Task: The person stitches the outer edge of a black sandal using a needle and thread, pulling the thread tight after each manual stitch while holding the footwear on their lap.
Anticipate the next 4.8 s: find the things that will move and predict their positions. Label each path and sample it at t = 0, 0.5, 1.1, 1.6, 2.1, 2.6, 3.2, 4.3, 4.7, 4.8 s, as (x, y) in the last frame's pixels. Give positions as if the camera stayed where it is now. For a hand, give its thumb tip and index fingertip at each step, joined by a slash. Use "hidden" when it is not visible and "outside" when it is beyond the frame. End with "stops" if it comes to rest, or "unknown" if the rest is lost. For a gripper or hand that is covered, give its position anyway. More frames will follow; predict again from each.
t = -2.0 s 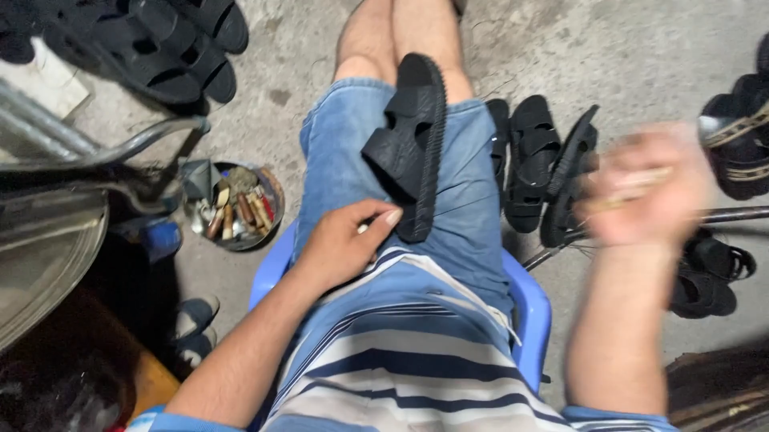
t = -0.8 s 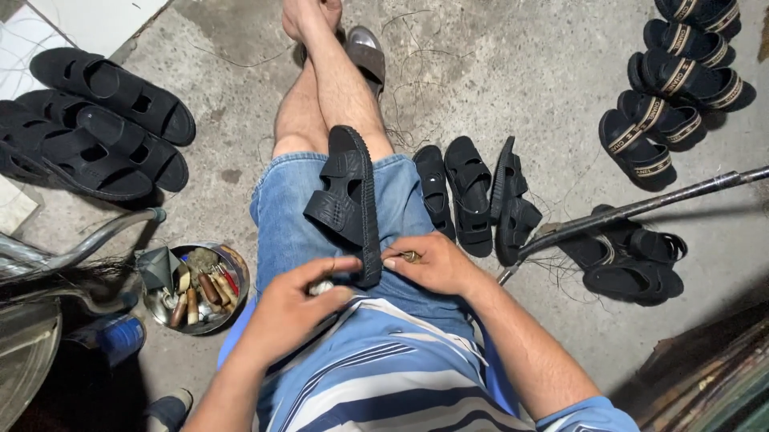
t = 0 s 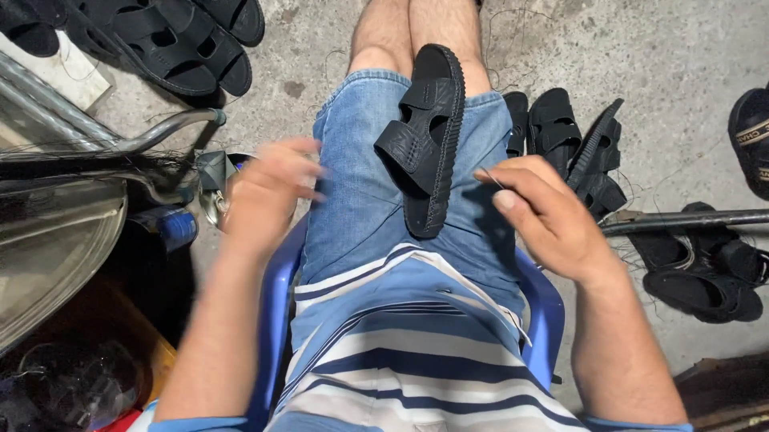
wooden-handled stitching awl: (505, 187) (461, 213) (462, 215) (457, 214) (459, 215) (492, 219) (497, 236) (704, 160) (473, 214) (475, 210)
black stitching thread: (390, 198) (357, 140) (356, 203) (354, 139) (356, 158) (459, 208) (461, 230) (517, 171) (434, 206) (436, 204)
left hand: (309, 169)/(319, 172) (427, 227)/(427, 208) (435, 222)/(438, 216) (404, 245)/(402, 243) (425, 223)/(434, 208) (417, 213)/(439, 191) (439, 213)/(446, 203) (402, 206)/(411, 202) (404, 228)/(412, 217) (406, 229)/(413, 222)
right hand: (494, 205)/(475, 183) (461, 222)/(445, 212) (461, 228)/(445, 213) (451, 225)/(441, 212) (450, 226)/(439, 212) (464, 231)/(460, 212) (470, 251)/(478, 245) (739, 110)/(739, 118) (457, 214)/(459, 202) (458, 207)/(463, 202)

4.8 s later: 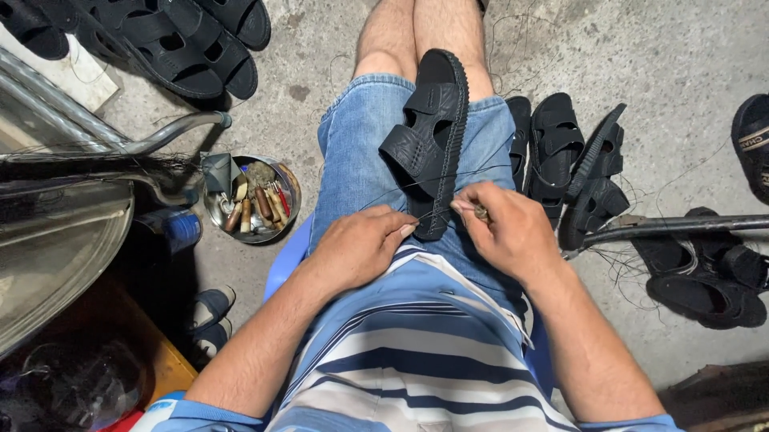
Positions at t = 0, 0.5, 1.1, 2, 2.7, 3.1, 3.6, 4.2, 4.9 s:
wooden-handled stitching awl: (477, 212) (593, 175) (479, 214) (536, 183) (464, 213) (463, 212) (459, 227) (457, 225) (493, 225)
black stitching thread: (439, 206) (479, 173) (448, 208) (340, 194) (416, 219) (353, 211) (353, 217) (429, 218) (454, 221)
left hand: (408, 231)/(416, 224) (410, 229)/(416, 215) (402, 246)/(421, 244) (143, 121)/(153, 122) (431, 225)/(429, 213) (431, 220)/(434, 215) (430, 233)/(436, 228) (423, 225)/(427, 215) (416, 225)/(436, 197)
right hand: (461, 210)/(466, 205) (582, 170)/(579, 150) (458, 212)/(454, 202) (530, 197)/(513, 168) (465, 219)/(450, 211) (466, 223)/(449, 211) (454, 234)/(444, 225) (454, 234)/(444, 221) (466, 235)/(460, 216)

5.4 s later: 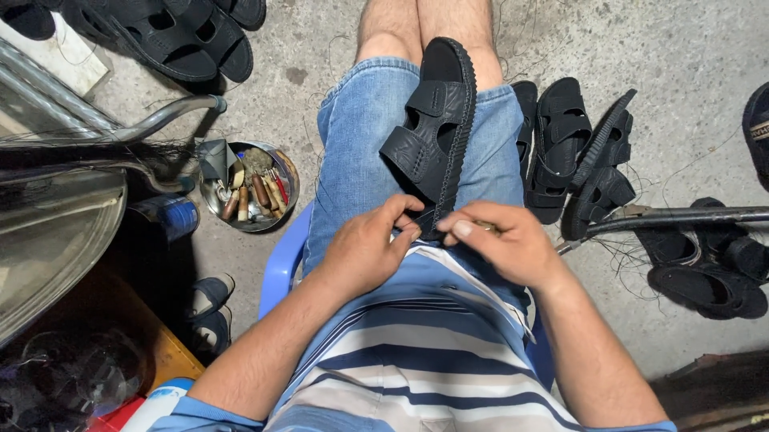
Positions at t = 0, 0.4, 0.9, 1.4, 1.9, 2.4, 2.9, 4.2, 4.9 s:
wooden-handled stitching awl: (483, 227) (582, 198) (485, 214) (490, 215) (497, 196) (463, 212) (465, 212) (462, 216) (498, 223)
black stitching thread: (433, 224) (487, 204) (452, 212) (454, 210) (402, 209) (425, 214) (354, 207) (437, 210) (463, 223)
left hand: (412, 234)/(418, 206) (407, 203)/(411, 197) (413, 242)/(425, 247) (420, 229)/(430, 212) (341, 186)/(358, 194) (416, 226)/(421, 205) (439, 216)/(441, 210) (426, 218)/(439, 200) (421, 223)/(436, 186)
right hand: (454, 228)/(441, 225) (616, 140)/(613, 141) (460, 209)/(461, 198) (460, 212)/(458, 207) (493, 213)/(474, 187) (472, 226)/(452, 211) (468, 229)/(450, 208) (458, 227)/(447, 210) (468, 224)/(473, 235)

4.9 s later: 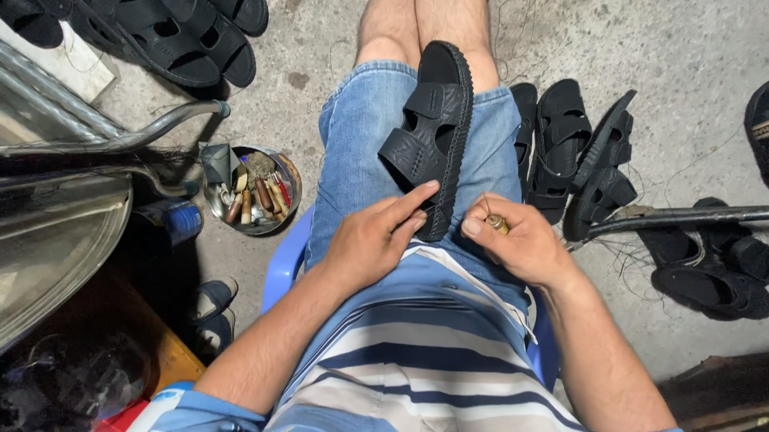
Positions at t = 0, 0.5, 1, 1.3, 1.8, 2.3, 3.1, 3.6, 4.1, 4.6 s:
black two-strap sandal: (433, 137) (430, 137) (431, 137) (433, 142) (433, 131) (433, 144) (433, 137) (445, 118) (441, 122) (436, 139)
wooden-handled stitching awl: (495, 221) (498, 186) (483, 217) (488, 221) (485, 205) (495, 213) (471, 206) (471, 198) (464, 197) (461, 205)
black stitching thread: (460, 221) (439, 198) (453, 210) (454, 218) (448, 201) (417, 208) (344, 186) (344, 183) (344, 182) (347, 192)
left hand: (418, 221)/(433, 185) (403, 191)/(408, 196) (406, 231)/(418, 229) (409, 254)/(420, 237) (419, 217)/(427, 200) (387, 218)/(395, 210) (430, 224)/(428, 187) (450, 214)/(454, 177) (448, 215)/(450, 173) (427, 220)/(430, 210)
right hand: (465, 223)/(470, 233) (478, 180)/(476, 177) (466, 209)/(465, 188) (460, 214)/(457, 206) (455, 209)/(458, 207) (470, 226)/(457, 200) (473, 215)/(452, 200) (470, 209)/(458, 193) (457, 199)/(454, 190) (458, 215)/(450, 202)

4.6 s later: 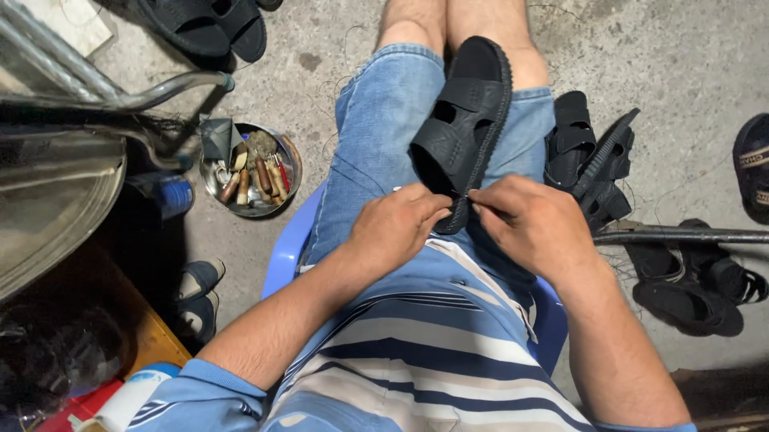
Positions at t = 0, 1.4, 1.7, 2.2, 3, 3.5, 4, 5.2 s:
black two-strap sandal: (465, 132) (462, 133) (460, 134) (466, 127) (468, 131) (462, 133) (457, 133) (586, 222)
wooden-handled stitching awl: (483, 202) (525, 221) (525, 224) (460, 213) (511, 205) (519, 204) (522, 206) (741, 255)
black stitching thread: (367, 178) (484, 207) (470, 219) (444, 210) (481, 196) (416, 198) (476, 196) hidden
left hand: (446, 214)/(449, 204) (430, 198)/(447, 191) (437, 218)/(435, 192) (431, 206)/(431, 184) (427, 236)/(440, 234) (267, 277)/(282, 309) (442, 202)/(444, 174) (507, 284)/(519, 267)
right hand: (479, 211)/(472, 197) (494, 233)/(493, 194) (489, 227)/(489, 222) (453, 210)/(445, 200) (482, 196)/(483, 184) (487, 192)/(483, 186) (485, 198)/(483, 191) (699, 235)/(724, 203)

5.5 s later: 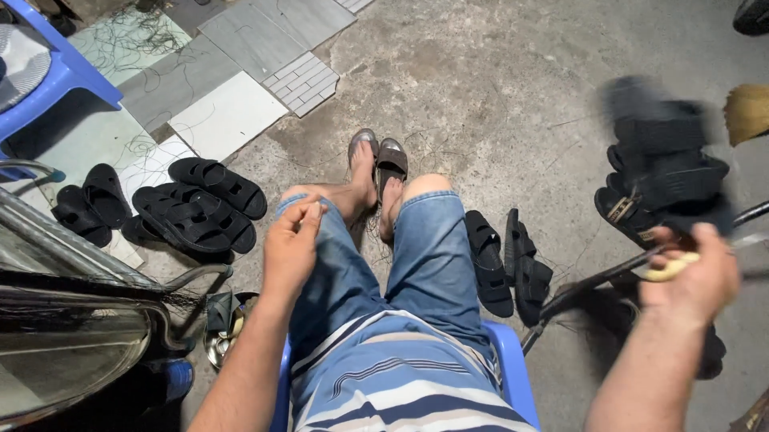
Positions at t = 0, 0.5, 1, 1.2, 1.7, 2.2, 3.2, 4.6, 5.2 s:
black two-strap sandal: (667, 162) (747, 230) (469, 189) (432, 253) (401, 270) (393, 260) (385, 235) (389, 225) (390, 224)
wooden-handled stitching awl: (667, 266) (695, 324) (535, 224) (441, 236) (398, 221) (402, 223) (412, 227) (416, 228) hidden
left hand: (317, 208)/(326, 206) (408, 323)/(391, 320) (420, 262)/(417, 236) (440, 289)/(428, 248) (408, 283)/(399, 250) (402, 259)/(390, 235) (394, 252)/(391, 217) (403, 240)/(402, 215) (413, 249)/(404, 214)
right hand: (696, 228)/(699, 235) (721, 290)/(736, 305) (516, 216)/(514, 195) (430, 238)/(421, 208) (397, 225)/(394, 209) (381, 208)/(384, 200) (423, 229)/(407, 225) (431, 232)/(412, 227) (418, 230)/(407, 225)

